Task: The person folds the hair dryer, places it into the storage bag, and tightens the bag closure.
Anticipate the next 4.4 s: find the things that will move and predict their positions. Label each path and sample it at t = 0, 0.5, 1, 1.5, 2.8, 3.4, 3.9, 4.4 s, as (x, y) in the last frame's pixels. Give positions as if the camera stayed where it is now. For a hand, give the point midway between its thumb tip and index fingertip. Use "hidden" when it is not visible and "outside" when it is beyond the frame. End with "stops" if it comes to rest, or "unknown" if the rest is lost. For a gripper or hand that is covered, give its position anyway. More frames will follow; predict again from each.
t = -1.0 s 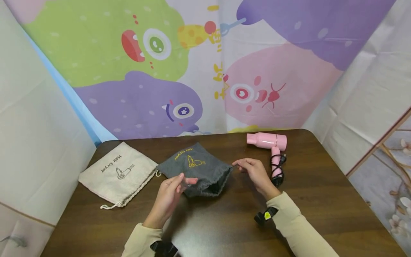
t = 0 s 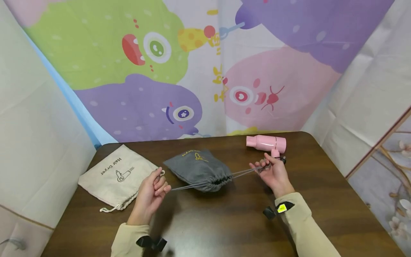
dark gray drawstring bag: (198, 170) (201, 170) (202, 172) (202, 173) (204, 175) stops
left hand: (158, 173) (148, 171) (151, 173) (153, 174) (175, 165) (179, 166) (183, 169) (183, 169)
right hand: (262, 156) (264, 157) (263, 158) (262, 156) (232, 160) (220, 171) stops

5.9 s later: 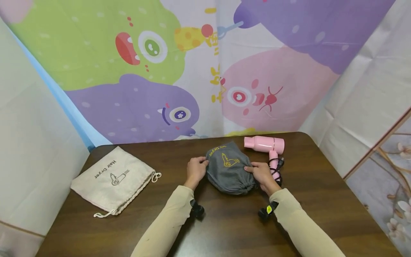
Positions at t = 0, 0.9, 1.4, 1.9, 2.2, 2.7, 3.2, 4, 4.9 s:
left hand: (206, 157) (201, 156) (204, 150) (221, 142) (232, 142) (246, 146) (251, 150) (244, 147) (239, 141)
right hand: (241, 164) (244, 164) (247, 163) (256, 158) (267, 156) (274, 164) (268, 168) stops

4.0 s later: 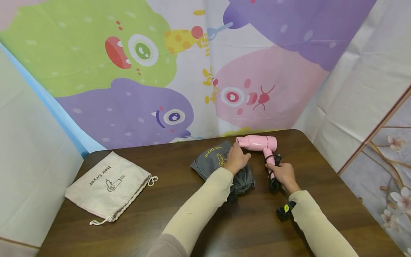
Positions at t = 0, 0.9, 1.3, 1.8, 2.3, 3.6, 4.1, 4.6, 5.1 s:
pink hair dryer with black cord: (262, 147) (258, 144) (256, 144) (253, 144) (247, 145) (227, 150) (220, 151) (212, 154) (209, 158)
left hand: (239, 147) (234, 140) (227, 138) (228, 140) (222, 142) (205, 151) (199, 154) (192, 159) (189, 164)
right hand: (264, 165) (264, 165) (263, 165) (264, 165) (260, 165) (247, 168) (240, 165) (233, 165) (231, 168)

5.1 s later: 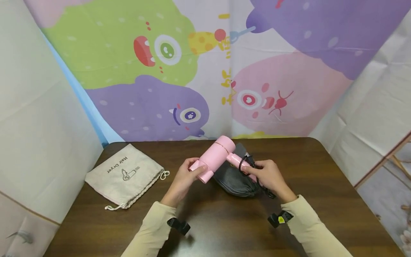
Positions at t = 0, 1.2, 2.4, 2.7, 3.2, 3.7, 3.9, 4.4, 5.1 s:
pink hair dryer with black cord: (222, 158) (214, 170) (214, 168) (212, 172) (212, 173) (211, 175) (210, 178) (209, 188) (212, 192)
right hand: (243, 170) (241, 176) (228, 176) (227, 180) (228, 183) (231, 180) (230, 182) (231, 188) (229, 187)

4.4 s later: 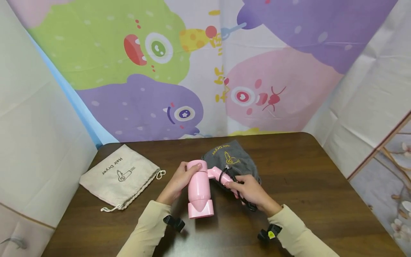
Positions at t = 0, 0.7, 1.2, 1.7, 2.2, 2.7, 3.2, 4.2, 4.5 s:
right hand: (226, 185) (225, 184) (224, 182) (222, 184) (220, 183) (219, 184) (218, 182) (220, 186) (221, 185)

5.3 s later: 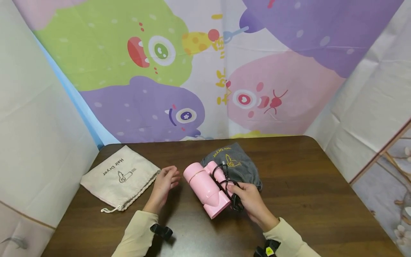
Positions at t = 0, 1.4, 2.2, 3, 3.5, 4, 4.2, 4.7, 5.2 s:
pink hair dryer with black cord: (209, 187) (211, 189) (212, 189) (212, 189) (208, 191) (204, 195) (204, 196) (202, 198) (203, 200)
cream drawstring bag: (121, 177) (121, 177) (121, 177) (129, 178) (143, 182) (154, 186) (157, 186) (162, 187) (165, 187)
left hand: (175, 166) (143, 182) (141, 183) (149, 176) (161, 173) (174, 174) (177, 174) (182, 175) (186, 176)
right hand: (225, 186) (226, 187) (227, 187) (226, 186) (224, 189) (220, 193) (219, 193) (216, 195) (213, 194)

